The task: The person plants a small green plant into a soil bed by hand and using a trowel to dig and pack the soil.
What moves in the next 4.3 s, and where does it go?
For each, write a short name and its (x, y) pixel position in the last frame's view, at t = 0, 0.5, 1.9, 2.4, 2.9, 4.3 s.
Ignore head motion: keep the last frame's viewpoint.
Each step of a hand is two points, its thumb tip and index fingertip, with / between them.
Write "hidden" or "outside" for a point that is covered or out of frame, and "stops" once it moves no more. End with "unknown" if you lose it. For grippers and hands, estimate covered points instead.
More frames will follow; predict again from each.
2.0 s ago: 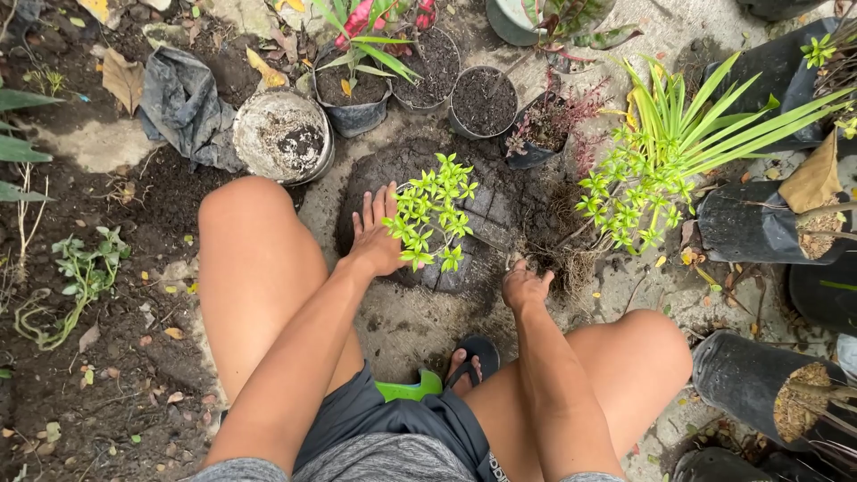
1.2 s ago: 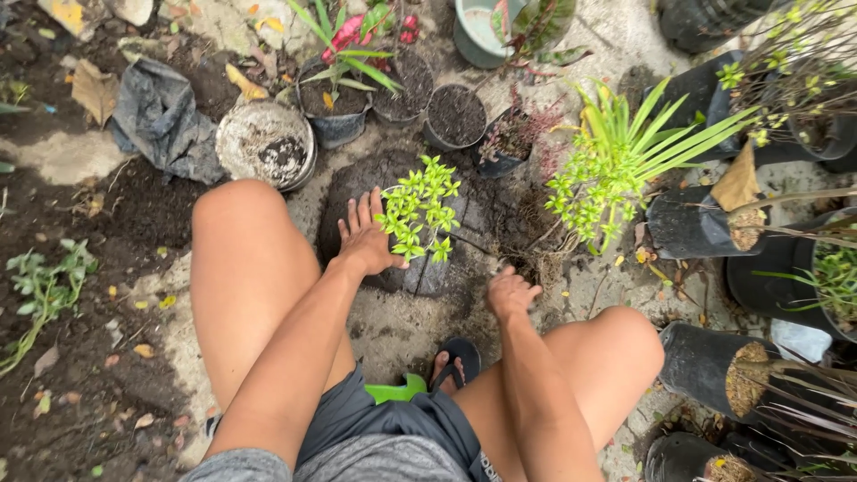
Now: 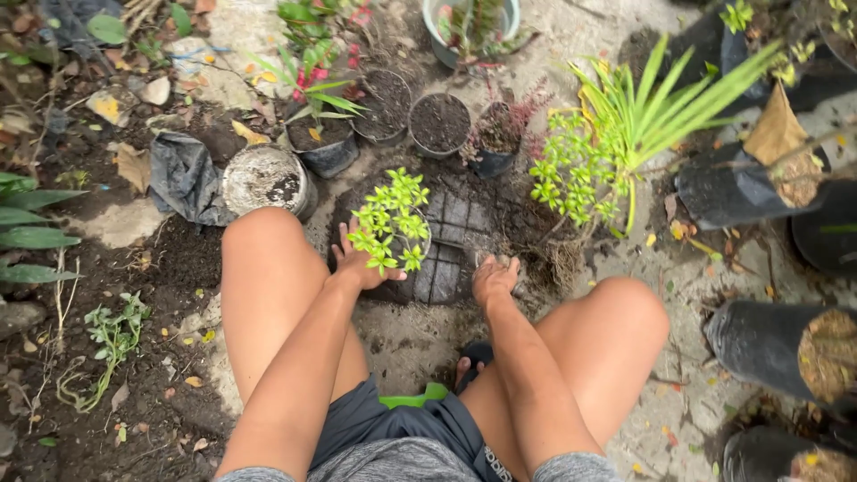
metal garden trowel with dark handle: (469, 250) (535, 271) (467, 292) (472, 293) (472, 292) (453, 312)
right hand: (490, 283)/(492, 261) (542, 295)/(549, 280) (477, 314)/(486, 310) (483, 320)/(489, 304) (485, 312)/(489, 296) (443, 339)/(461, 334)

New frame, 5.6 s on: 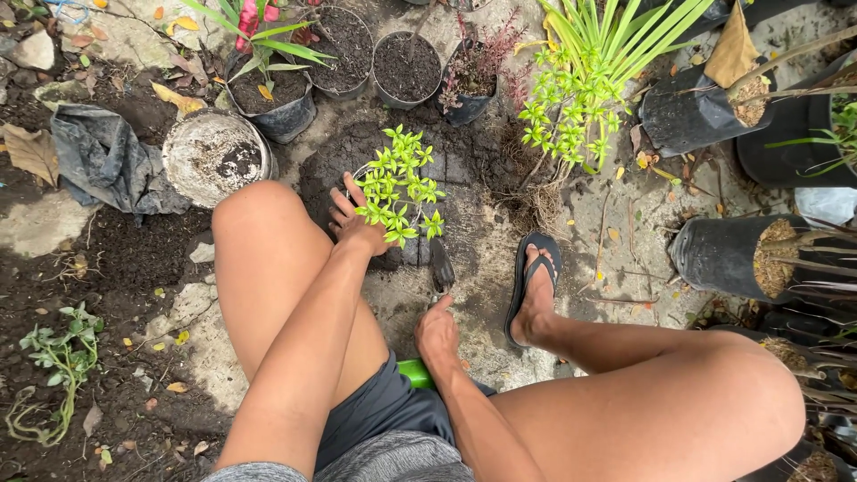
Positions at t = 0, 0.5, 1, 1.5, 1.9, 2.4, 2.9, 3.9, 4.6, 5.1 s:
metal garden trowel with dark handle: (442, 274) (442, 274) (440, 276) (447, 273) (462, 285) (455, 282) (443, 288) (499, 242) (433, 228) (420, 253)
left hand: (377, 232)/(345, 174) (358, 211)/(339, 171) (368, 221)/(347, 174) (367, 216)/(346, 175) (395, 242)/(346, 180) (404, 243)/(344, 180) (404, 244)/(343, 181) (404, 243)/(343, 183) (364, 254)/(361, 241) (365, 230)/(354, 223)
right hand: (414, 325)/(430, 314) (416, 328)/(433, 313) (431, 319)/(443, 306) (426, 320)/(457, 299) (454, 321)/(467, 313) (451, 324)/(460, 312) (440, 321)/(447, 310) (523, 275)/(533, 255) (458, 242)/(458, 219) (426, 270)/(433, 246)

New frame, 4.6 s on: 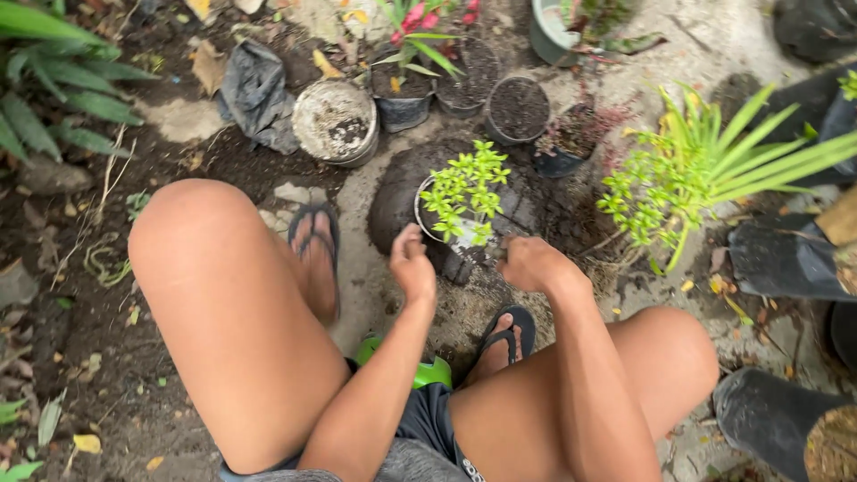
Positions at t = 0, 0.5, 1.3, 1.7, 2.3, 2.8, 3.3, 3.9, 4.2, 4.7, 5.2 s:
metal garden trowel with dark handle: (482, 238) (461, 258) (449, 252) (443, 256) (441, 237) (434, 233) (442, 233) (432, 233) (438, 235) (456, 244) (457, 243)
left hand: (412, 239)/(415, 227) (422, 221)/(416, 212) (421, 218)/(416, 211) stops
right hand: (499, 258)/(507, 242) (459, 275)/(475, 258) (440, 282)/(453, 261) (439, 279)/(455, 262) (440, 281)/(451, 265) (439, 280)/(449, 262) (451, 273)/(458, 265) (446, 274)/(455, 262) (454, 273)/(463, 273) (478, 280)/(481, 271) (486, 276)/(488, 277)

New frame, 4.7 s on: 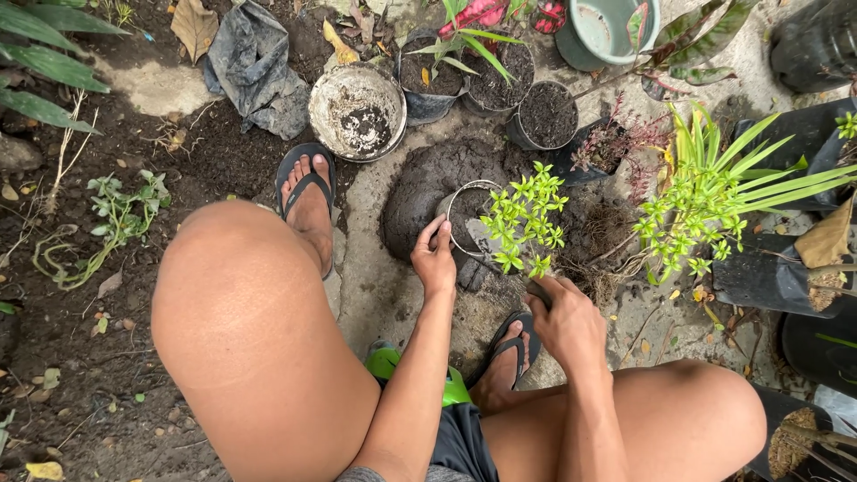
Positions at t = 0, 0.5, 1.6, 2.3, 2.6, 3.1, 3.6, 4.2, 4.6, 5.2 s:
metal garden trowel with dark handle: (503, 260) (498, 256) (480, 246) (474, 236) (476, 238) (525, 279) (570, 269) (502, 304) (509, 298) (496, 298)
right hand: (530, 301)/(529, 289) (530, 293)/(530, 293) (503, 290)/(502, 283) (487, 275)/(488, 258) (489, 281)/(490, 266) (569, 312)/(565, 292) (562, 324)/(579, 310) (486, 318)/(502, 313) (507, 324)/(518, 318) (499, 327)/(506, 321)

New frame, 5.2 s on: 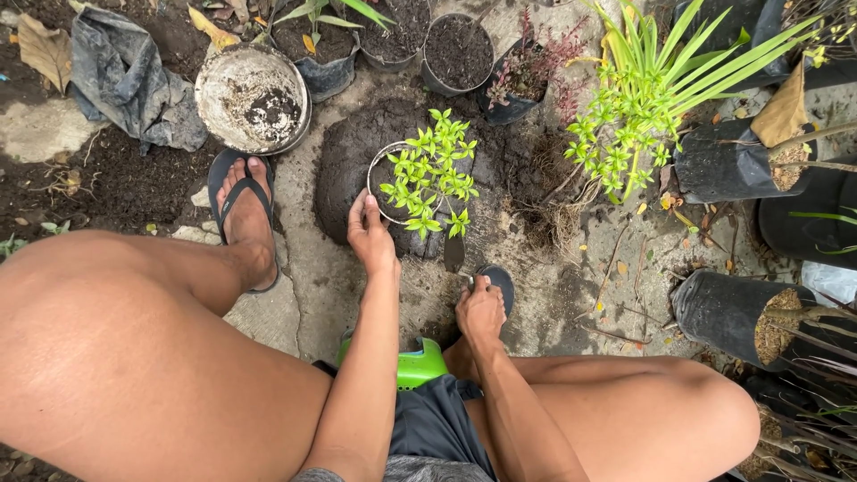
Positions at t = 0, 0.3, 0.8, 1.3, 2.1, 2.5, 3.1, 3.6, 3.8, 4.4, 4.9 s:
metal garden trowel with dark handle: (457, 261) (454, 261) (452, 261) (462, 268) (455, 270) (454, 263) (542, 198) (462, 135) (448, 138) (439, 148) (449, 165)
small green leafy plant: (430, 175) (430, 175) (430, 175) (430, 175) (430, 175) (430, 175) (430, 175) (441, 202) (443, 200) (437, 194) (433, 191)
left hand: (369, 199)/(365, 191) (370, 199)/(364, 191) (369, 199)/(364, 192) (370, 198)/(364, 191) (372, 200)/(366, 194) (371, 199)/(366, 193) (364, 134)/(372, 116) (513, 228)/(498, 201) (514, 239)/(501, 213) (513, 224)/(500, 215) (505, 224)/(494, 222)
right hand: (465, 290)/(473, 281) (461, 292)/(468, 281) (461, 291)/(467, 283) (462, 299)/(476, 293) (453, 317)/(465, 299) (449, 306)/(459, 287) (569, 262)/(579, 235) (515, 175)/(500, 148) (513, 170)/(487, 145) (491, 146)/(487, 142) (501, 174)/(489, 170)

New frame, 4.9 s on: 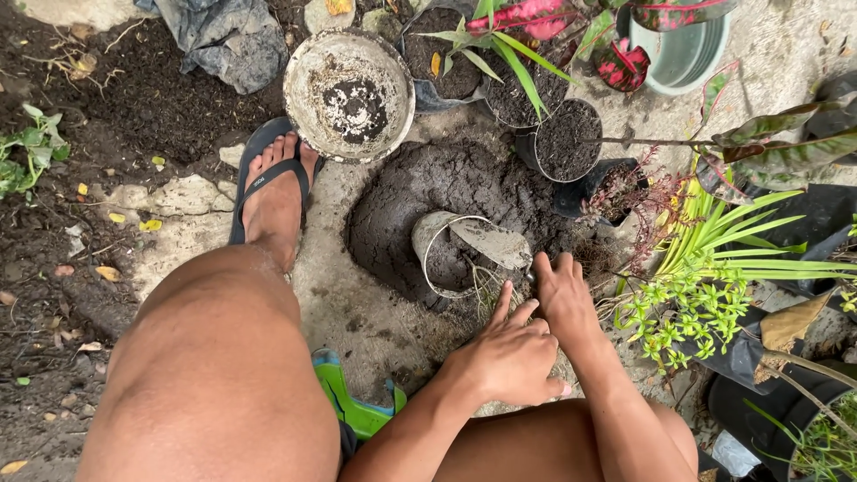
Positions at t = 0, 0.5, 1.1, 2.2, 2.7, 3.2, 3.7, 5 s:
metal garden trowel with dark handle: (506, 249) (542, 242) (512, 256) (508, 253) (507, 258) (527, 243) (494, 243) (516, 260)
left hand: (563, 387)/(541, 359) (562, 393)/(525, 374) (563, 402)/(526, 371) (567, 420)/(533, 373) (569, 423)/(525, 381) (564, 426)/(528, 379) (569, 417)/(532, 369) (578, 434)/(566, 362)
right hand: (552, 286)/(543, 277) (587, 299)/(581, 263) (571, 272)/(553, 253) (563, 271)/(545, 253) (562, 277)/(545, 263) (593, 280)/(573, 249) (548, 263)/(529, 237) (577, 291)/(564, 265)

